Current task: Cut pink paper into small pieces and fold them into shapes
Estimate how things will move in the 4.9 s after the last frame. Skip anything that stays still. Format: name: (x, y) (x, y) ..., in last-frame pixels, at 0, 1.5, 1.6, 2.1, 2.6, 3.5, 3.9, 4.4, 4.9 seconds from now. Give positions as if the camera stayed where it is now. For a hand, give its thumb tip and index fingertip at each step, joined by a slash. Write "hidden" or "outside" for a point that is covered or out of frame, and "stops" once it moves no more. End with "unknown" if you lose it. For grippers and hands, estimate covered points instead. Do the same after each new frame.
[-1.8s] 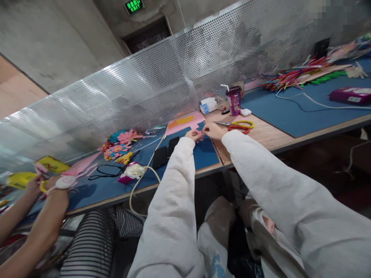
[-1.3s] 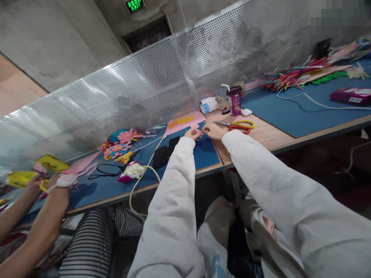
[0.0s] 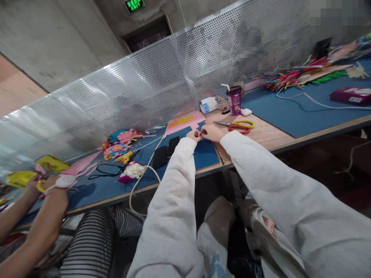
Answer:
right hand: (202, 134)/(202, 134) (203, 133)/(202, 132) (203, 133)/(202, 132) (203, 133)/(200, 133) (204, 130)/(202, 132) (200, 134)/(198, 131) (204, 126)/(202, 125) (204, 128)/(203, 133) (205, 129)/(203, 133)

